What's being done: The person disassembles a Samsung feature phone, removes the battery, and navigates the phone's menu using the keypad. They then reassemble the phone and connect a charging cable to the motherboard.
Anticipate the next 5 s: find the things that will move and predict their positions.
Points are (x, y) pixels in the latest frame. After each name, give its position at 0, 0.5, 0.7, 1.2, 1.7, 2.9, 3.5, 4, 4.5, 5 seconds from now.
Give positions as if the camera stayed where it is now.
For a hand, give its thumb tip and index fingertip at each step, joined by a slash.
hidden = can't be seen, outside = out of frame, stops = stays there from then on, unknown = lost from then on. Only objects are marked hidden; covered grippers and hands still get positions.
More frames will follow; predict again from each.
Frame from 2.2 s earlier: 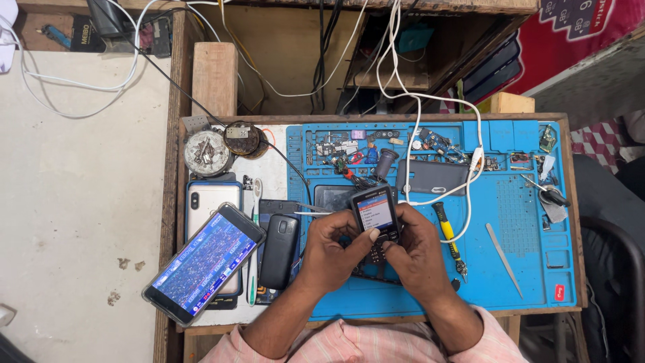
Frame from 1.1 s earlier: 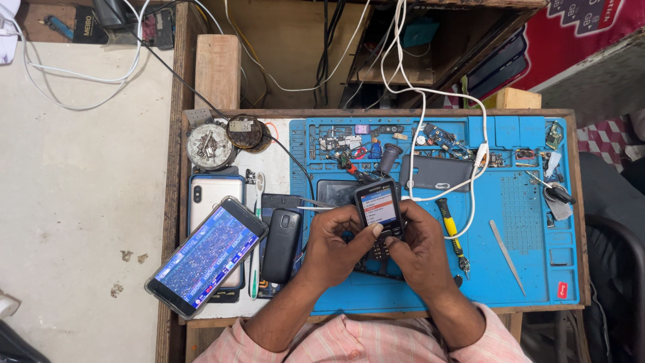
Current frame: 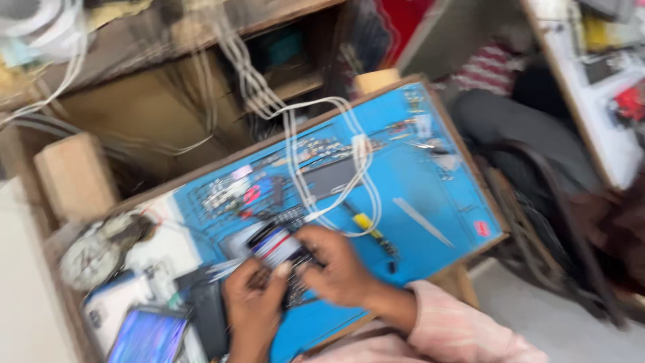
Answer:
right hand: (303, 270)/(292, 254) (295, 273)/(283, 257) (295, 273)/(280, 257) (293, 273)/(279, 259) (300, 267)/(278, 252) (303, 264)/(288, 247) (303, 264)/(289, 252) (302, 265)/(289, 256) (301, 270)/(287, 258) (303, 269)/(293, 258)

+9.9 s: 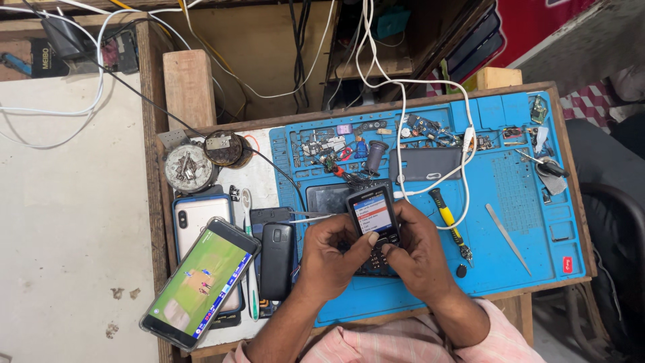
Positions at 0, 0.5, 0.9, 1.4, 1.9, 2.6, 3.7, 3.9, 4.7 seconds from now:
left hand: (375, 236)/(369, 242) (377, 237)/(371, 243) (375, 235)/(370, 241) (377, 236)/(370, 242) (375, 234)/(364, 245) (370, 237)/(357, 249) stops

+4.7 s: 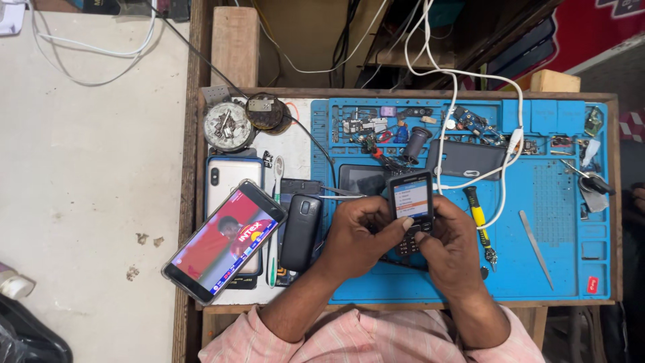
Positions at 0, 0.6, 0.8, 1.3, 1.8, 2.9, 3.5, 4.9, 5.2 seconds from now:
left hand: (408, 223)/(391, 235) (410, 225)/(397, 235) (411, 225)/(399, 235) (412, 225)/(399, 234) (416, 227)/(403, 234) (414, 226)/(406, 231) stops

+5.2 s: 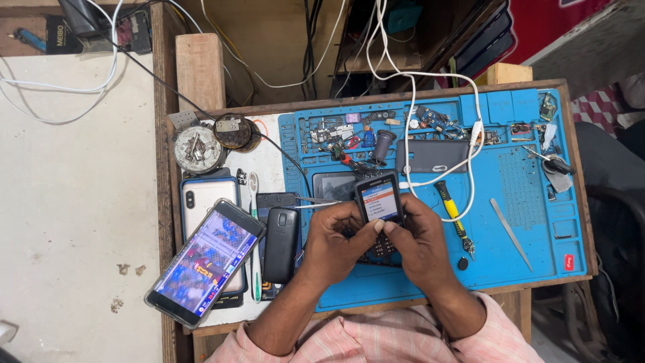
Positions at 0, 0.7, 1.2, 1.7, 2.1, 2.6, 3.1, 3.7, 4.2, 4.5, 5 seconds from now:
right hand: (387, 223)/(379, 210) (389, 227)/(379, 210) (388, 226)/(380, 209) (378, 231)/(378, 203) (382, 232)/(378, 207) (392, 236)/(380, 208) stops

